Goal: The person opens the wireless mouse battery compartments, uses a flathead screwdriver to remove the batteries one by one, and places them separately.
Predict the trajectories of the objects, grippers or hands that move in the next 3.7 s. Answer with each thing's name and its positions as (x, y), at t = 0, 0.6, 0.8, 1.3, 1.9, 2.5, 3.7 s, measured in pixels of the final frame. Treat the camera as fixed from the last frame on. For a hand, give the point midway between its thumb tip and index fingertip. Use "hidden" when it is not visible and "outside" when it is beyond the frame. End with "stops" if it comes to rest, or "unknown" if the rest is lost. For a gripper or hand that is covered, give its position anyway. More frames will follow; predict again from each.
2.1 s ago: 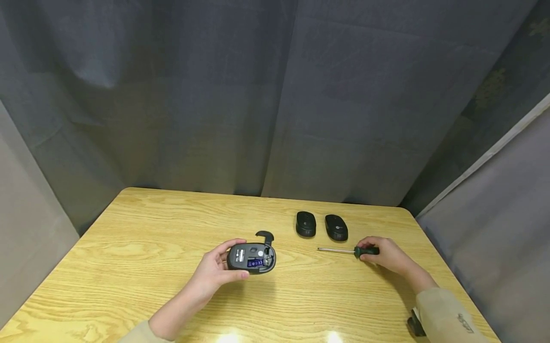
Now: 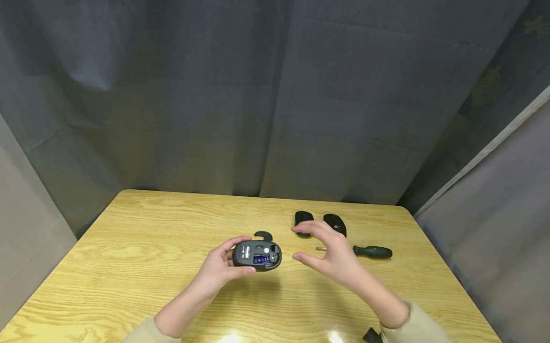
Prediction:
black wireless mouse: (256, 255) (258, 256) (259, 257) (260, 257) (258, 255) (248, 244) (233, 230)
blue AA battery: (262, 259) (263, 260) (264, 262) (267, 262) (270, 258) (281, 242) (286, 238)
right hand: (300, 242) (282, 254) (280, 257) (282, 261) (288, 254) (298, 240) (300, 235)

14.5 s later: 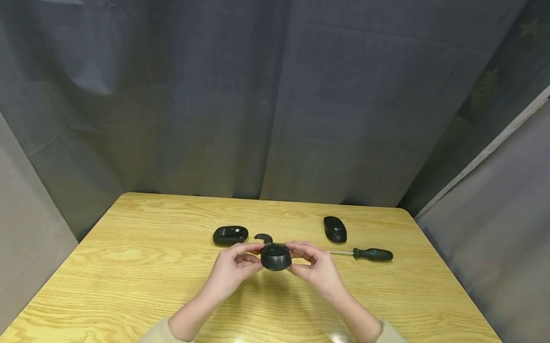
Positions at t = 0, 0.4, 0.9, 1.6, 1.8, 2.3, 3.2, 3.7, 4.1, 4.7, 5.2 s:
black wireless mouse: (276, 256) (275, 260) (271, 263) (270, 271) (269, 274) (271, 276) (271, 283) (271, 282) (270, 282) (269, 284) (265, 285)
black battery cover: hidden hidden (273, 252) (273, 253) (274, 255) (275, 258) (277, 265) (276, 264) (277, 260) (276, 260) (279, 249)
left hand: (272, 253) (272, 259) (267, 260) (267, 263) (267, 262) (271, 263) (275, 272) (275, 270) (274, 270) (273, 271) (269, 272)
right hand: (293, 254) (292, 258) (291, 264) (289, 262) (290, 262) (291, 265) (281, 267) (281, 265) (283, 261) (285, 258) (288, 245)

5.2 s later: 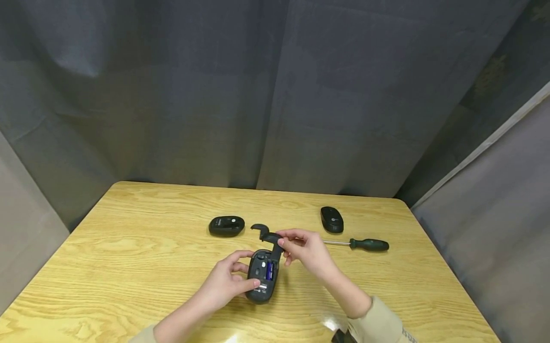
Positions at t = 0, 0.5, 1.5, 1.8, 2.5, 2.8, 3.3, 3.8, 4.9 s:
black wireless mouse: (262, 276) (246, 267) (235, 264) (235, 264) (236, 264) (236, 263) (241, 263) (254, 268) (261, 275)
black battery cover: (277, 242) (278, 241) (264, 253) stops
left hand: (266, 264) (250, 257) (239, 253) (240, 253) (240, 253) (240, 252) (245, 252) (257, 259) (266, 260)
right hand: (285, 237) (287, 235) (272, 246) (272, 247) (273, 248) (276, 241) (281, 232) (284, 234) (284, 258)

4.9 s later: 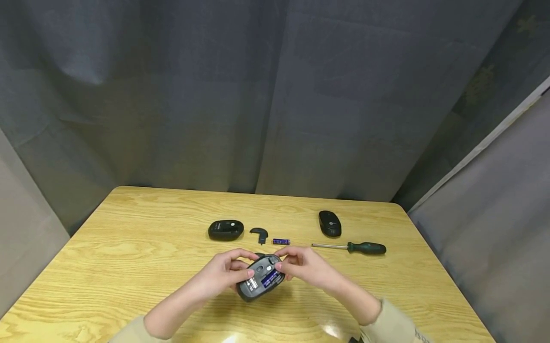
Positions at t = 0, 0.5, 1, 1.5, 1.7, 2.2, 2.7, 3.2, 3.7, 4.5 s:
black wireless mouse: (260, 277) (265, 272) (263, 270) (260, 270) (259, 270) (258, 269) (253, 267) (249, 266) (245, 267) (243, 264)
left hand: (265, 262) (268, 263) (270, 270) (268, 268) (268, 268) (265, 266) (260, 265) (257, 264) (253, 264) (250, 262)
right hand: (282, 260) (289, 257) (289, 260) (288, 263) (288, 264) (291, 263) (311, 251) (333, 240) (348, 238) (360, 239)

